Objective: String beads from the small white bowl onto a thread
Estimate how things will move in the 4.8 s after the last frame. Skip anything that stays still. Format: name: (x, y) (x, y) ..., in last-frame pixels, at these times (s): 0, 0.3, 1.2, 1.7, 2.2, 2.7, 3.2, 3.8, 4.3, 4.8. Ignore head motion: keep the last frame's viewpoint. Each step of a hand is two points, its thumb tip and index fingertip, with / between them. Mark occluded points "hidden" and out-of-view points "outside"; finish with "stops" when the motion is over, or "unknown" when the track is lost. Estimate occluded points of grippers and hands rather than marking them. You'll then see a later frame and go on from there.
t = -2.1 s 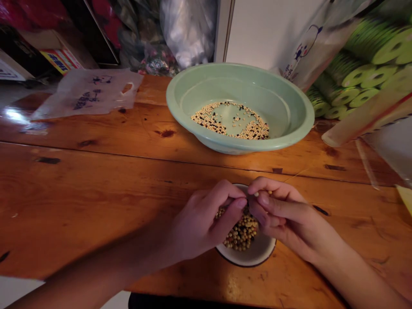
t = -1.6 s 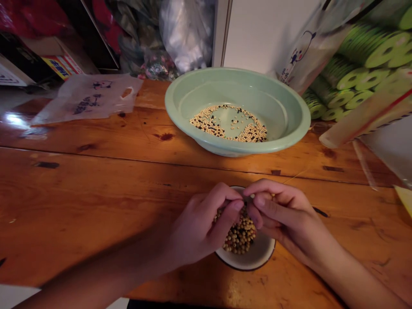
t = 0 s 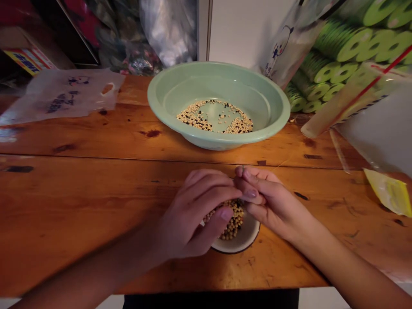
thin beading thread with needle: (243, 174) (250, 172) (248, 171) (238, 182) (235, 183) (234, 186) (234, 189) (234, 186) (239, 184) (235, 185)
left hand: (228, 211)/(245, 199) (236, 223)/(255, 192) (235, 225)/(253, 207) (238, 206)/(242, 206) (241, 206)/(239, 209) (243, 213)/(240, 217) (241, 220)/(248, 216) (234, 215)/(243, 216) (228, 215)/(250, 209) (233, 207)/(239, 205)
right hand: (240, 170)/(241, 180) (245, 171)/(245, 178) (243, 168)/(244, 178) (242, 173)/(242, 185) (239, 175)/(242, 191) (237, 177)/(236, 190) (237, 179)/(237, 189) (239, 178)/(237, 186) (243, 173)/(241, 181) (240, 181)/(235, 185)

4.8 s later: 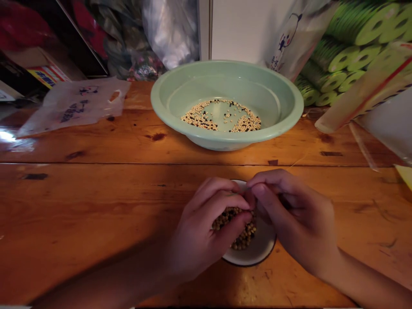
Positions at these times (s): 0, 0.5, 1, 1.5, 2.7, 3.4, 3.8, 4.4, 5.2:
thin beading thread with needle: (247, 189) (246, 187) (246, 188) (244, 189) (233, 201) (232, 206) (232, 208) (243, 205) (236, 202)
left hand: (245, 213)/(252, 211) (239, 208)/(249, 212) (240, 208)/(248, 206) (238, 208)/(244, 211) (239, 207)/(238, 213) (231, 209)/(233, 216) (231, 211)/(230, 218) (238, 207)/(243, 215) (239, 206)/(239, 213)
right hand: (252, 184)/(247, 188) (253, 184)/(248, 190) (254, 185)/(249, 193) (254, 187)/(251, 194) (246, 201)/(240, 205) (254, 211)/(238, 213) (259, 211)/(242, 218) (265, 188)/(259, 194) unknown

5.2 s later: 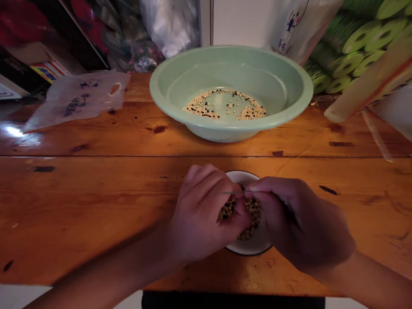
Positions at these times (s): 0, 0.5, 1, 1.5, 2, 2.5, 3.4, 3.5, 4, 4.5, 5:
thin beading thread with needle: (238, 192) (234, 195) (244, 191) (251, 171) (246, 175) (247, 177) (249, 182) (248, 182) (250, 179) (245, 180) (244, 183)
left hand: (241, 196)/(242, 203) (235, 195)/(239, 206) (236, 195)/(244, 205) (258, 209)/(266, 213) (261, 214)/(267, 213) (256, 213)/(263, 222) (252, 211)/(259, 218) (251, 211)/(260, 218) (245, 206)/(253, 211) (237, 185)/(239, 191) (237, 189)/(241, 194)

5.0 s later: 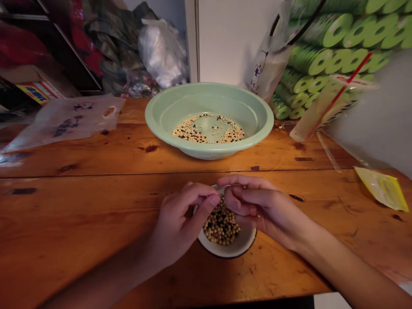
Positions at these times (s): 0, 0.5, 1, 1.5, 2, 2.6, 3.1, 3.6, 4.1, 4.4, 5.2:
small cream bead: hidden hidden (229, 192) (227, 193) (226, 194) (224, 193) (225, 192) (223, 191) (224, 192) (219, 199) hidden
left hand: (216, 199)/(220, 203) (217, 201)/(219, 205) (214, 202)/(216, 212) (216, 206)/(219, 213) (216, 207)/(219, 211) (215, 208)/(220, 211) (215, 208)/(219, 211) (218, 205)/(220, 211) (220, 209)/(216, 203) (220, 211)/(217, 206) (221, 204)/(221, 193)
right hand: (231, 192)/(222, 187) (231, 193)/(228, 196) (228, 194)/(225, 193) (227, 195)/(222, 195) (224, 195)/(221, 195) (223, 193)/(219, 194) (224, 194)/(219, 194) (221, 193)/(210, 192) (221, 190)/(225, 196) (218, 197)/(220, 200) (228, 194)/(224, 196)

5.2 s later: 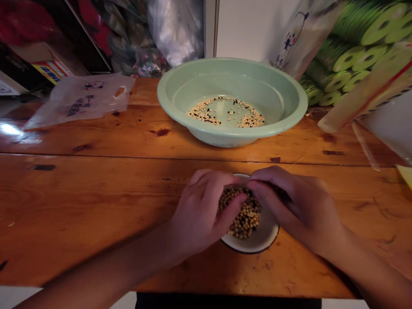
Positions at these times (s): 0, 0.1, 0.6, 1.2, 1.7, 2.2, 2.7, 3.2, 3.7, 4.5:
small cream bead: hidden hidden hidden (251, 179) (252, 180) (249, 180) (249, 181) (247, 182) (241, 187) hidden
left hand: (242, 197)/(244, 185) (239, 195)/(245, 189) (233, 190)/(237, 191) (236, 192)/(241, 195) (235, 192)/(241, 199) (234, 195)/(242, 199) (235, 195)/(242, 199) (234, 194)/(242, 196) (236, 195)/(237, 192) (234, 196)/(235, 207)
right hand: (252, 185)/(247, 188) (251, 185)/(246, 187) (246, 185)/(247, 181) (251, 181)/(246, 179) (251, 183)/(246, 180) (248, 183)/(245, 181) (247, 185)/(244, 182) (246, 187)/(239, 185) (246, 186)/(238, 188) (257, 182)/(251, 184)

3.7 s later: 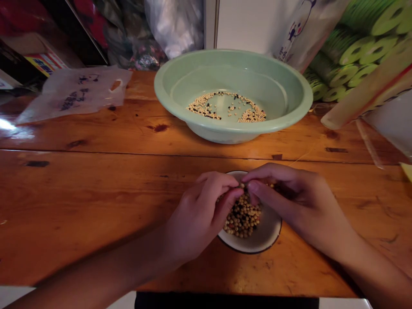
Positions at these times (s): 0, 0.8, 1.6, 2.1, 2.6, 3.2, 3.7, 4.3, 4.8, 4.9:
thin beading thread with needle: (243, 185) (239, 190) (247, 192) (250, 193) (249, 193) (247, 192) (246, 192) (247, 191) (241, 186) (239, 186)
small cream bead: hidden hidden (256, 182) (258, 185) (258, 186) (255, 189) (252, 191) (245, 189) hidden hidden
left hand: (237, 194)/(238, 191) (235, 195)/(236, 207) (244, 202)/(255, 213) (243, 202)/(255, 215) (243, 200)/(254, 213) (243, 198)/(249, 215) (239, 195)/(245, 211) (242, 196)/(244, 205) (235, 190)/(241, 196) (234, 191)/(240, 198)
right hand: (247, 185)/(239, 187) (260, 181)/(254, 182) (257, 182)/(254, 181) (257, 184)/(258, 185) (257, 188)/(256, 187) (248, 194)/(249, 194) (248, 192)/(248, 192) (249, 187)/(256, 191) (255, 181)/(258, 181) (254, 181)/(257, 179)

